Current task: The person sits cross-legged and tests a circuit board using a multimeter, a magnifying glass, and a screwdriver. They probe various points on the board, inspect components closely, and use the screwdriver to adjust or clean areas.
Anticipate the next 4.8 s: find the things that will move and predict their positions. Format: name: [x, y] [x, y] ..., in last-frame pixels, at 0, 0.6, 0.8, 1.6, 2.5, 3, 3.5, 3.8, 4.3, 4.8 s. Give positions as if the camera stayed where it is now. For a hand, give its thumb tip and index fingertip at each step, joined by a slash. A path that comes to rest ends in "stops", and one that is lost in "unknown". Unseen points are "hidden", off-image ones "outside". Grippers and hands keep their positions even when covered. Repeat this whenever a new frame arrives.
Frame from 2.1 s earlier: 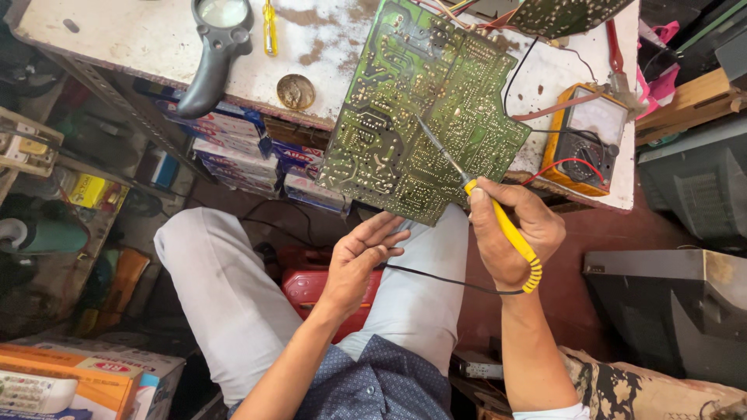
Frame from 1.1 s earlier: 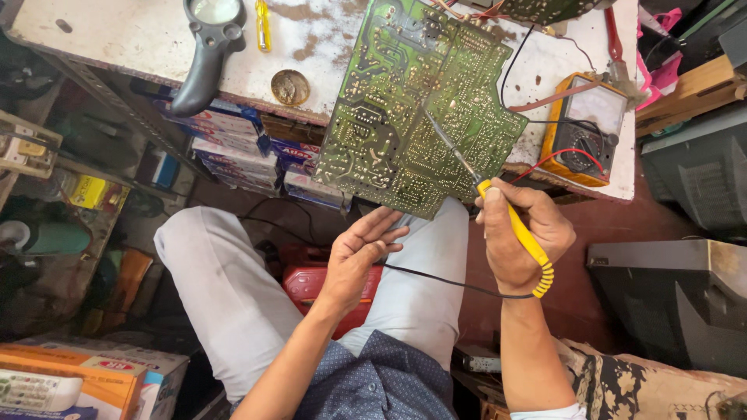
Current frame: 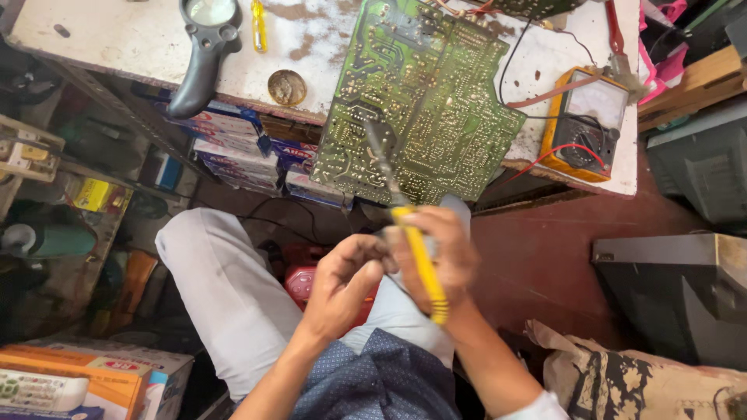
yellow soldering iron: [407, 228] [97, 66] [73, 18] [102, 31] stops
red multimeter probe: hidden hidden hidden hidden [576, 269] [438, 164] [422, 145] [419, 147] [408, 145] [416, 148]
left hand: [375, 270]/[381, 250] [121, 88]/[107, 69] [81, 42]/[62, 19] [128, 132]/[118, 121] [382, 229]/[385, 215] [388, 213]/[394, 217] [389, 214]/[390, 215] [387, 215]/[387, 216] [375, 215]/[376, 220] [380, 216]/[379, 220]
right hand: [393, 230]/[416, 215] [383, 221]/[391, 209] [452, 220]/[460, 216] [467, 195]/[466, 198] [575, 241]/[578, 227] [427, 148]/[433, 146] [410, 130]/[416, 124] [408, 132]/[413, 125] [395, 134]/[404, 128] [403, 136]/[410, 128]

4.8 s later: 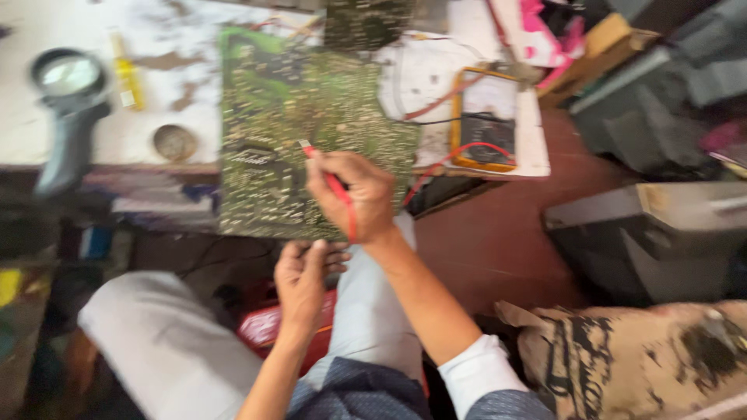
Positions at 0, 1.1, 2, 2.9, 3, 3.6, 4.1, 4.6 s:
red multimeter probe: [328, 175] [329, 177] [358, 182] [346, 184] [346, 184] [338, 187] [374, 167] [352, 183]
left hand: [319, 243]/[321, 246] [321, 242]/[323, 244] [322, 241]/[323, 244] [325, 239]/[330, 238] [325, 239]/[329, 239] [320, 240]/[321, 247] [339, 217]/[342, 219] [333, 240]/[335, 238]
right hand: [312, 165]/[316, 157] [313, 164]/[317, 155] [344, 171]/[349, 166] [333, 174]/[338, 168] [333, 174]/[337, 167] [327, 178]/[331, 174] [357, 157]/[361, 157] [340, 171]/[344, 168]

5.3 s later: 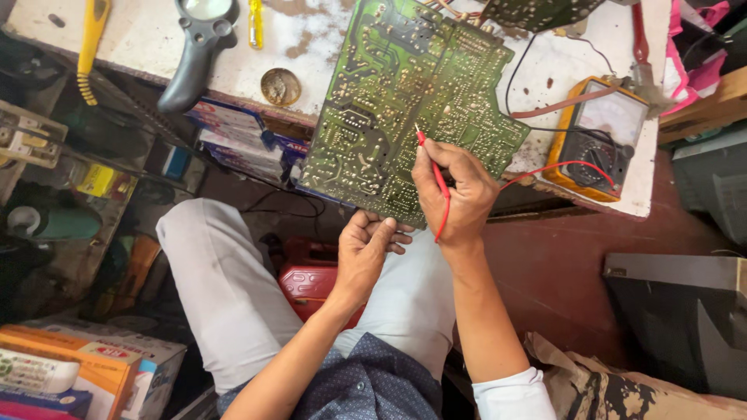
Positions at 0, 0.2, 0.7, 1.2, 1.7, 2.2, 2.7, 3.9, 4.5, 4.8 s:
large green circuit board: [411, 110] [411, 112] [390, 112] [404, 115] [406, 110] [407, 111] [407, 113] [404, 117] [406, 115] [410, 114]
red multimeter probe: [433, 163] [429, 165] [417, 168] [423, 166] [443, 157] [453, 152] [452, 142] [444, 137] [448, 137] [513, 170]
left hand: [389, 220]/[391, 220] [385, 221]/[385, 224] [375, 220]/[374, 223] [385, 220]/[381, 223] [389, 219]/[387, 220] stops
right hand: [422, 149]/[429, 144] [417, 151]/[425, 145] [405, 154]/[415, 146] [412, 152]/[420, 145] [433, 145]/[442, 132] [443, 137]/[456, 138] [442, 127]/[453, 126] [436, 123]/[446, 121] [440, 125]/[450, 125] [520, 168]/[523, 160]

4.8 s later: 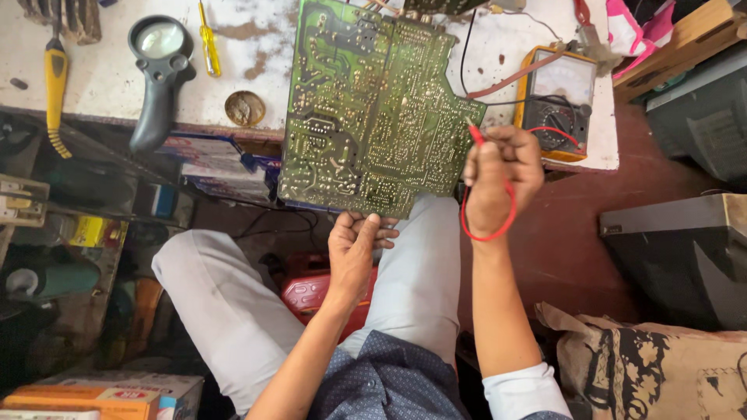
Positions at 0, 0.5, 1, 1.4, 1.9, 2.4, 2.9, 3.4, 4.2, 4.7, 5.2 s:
large green circuit board: [377, 112] [377, 111] [377, 111] [391, 107] [399, 103] [391, 106] [375, 110] stops
red multimeter probe: [482, 147] [485, 200] [486, 236] hidden hidden hidden hidden hidden hidden hidden hidden
left hand: [373, 216]/[373, 217] [384, 225]/[389, 224] [401, 228]/[405, 235] [385, 195]/[397, 202] [389, 189]/[401, 198] [381, 195]/[389, 208] [368, 205]/[377, 218] [369, 205]/[375, 221] [369, 205]/[380, 217] stops
right hand: [488, 145]/[489, 136] [492, 201]/[484, 188] [473, 240]/[465, 228] [485, 159]/[482, 157] [491, 128]/[481, 117] [475, 126]/[463, 102] [474, 146]/[444, 119] [466, 134]/[441, 108] stops

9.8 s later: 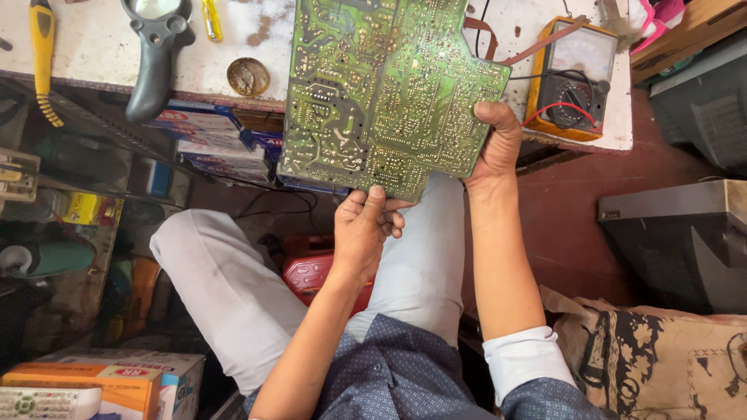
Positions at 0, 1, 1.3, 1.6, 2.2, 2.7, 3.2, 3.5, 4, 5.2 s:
large green circuit board: [386, 86] [386, 83] [387, 82] [386, 78] [388, 87] [396, 62] [396, 58] [395, 59] [407, 52] [390, 54]
left hand: [376, 185]/[387, 199] [377, 185]/[386, 198] [378, 184]/[388, 197] [381, 181]/[393, 193] [381, 186]/[396, 196] [375, 159]/[382, 174] [377, 159]/[393, 171] [376, 161]/[397, 173] [251, 178]/[257, 181] [243, 17]/[235, 26]
right hand: [480, 108]/[452, 74] [480, 108]/[454, 78] [486, 102]/[460, 83] [487, 137]/[470, 130] [459, 155]/[449, 154] [460, 133]/[445, 142] [465, 123]/[440, 139] [459, 136]/[431, 147] [500, 124]/[483, 155] [459, 168]/[465, 182]

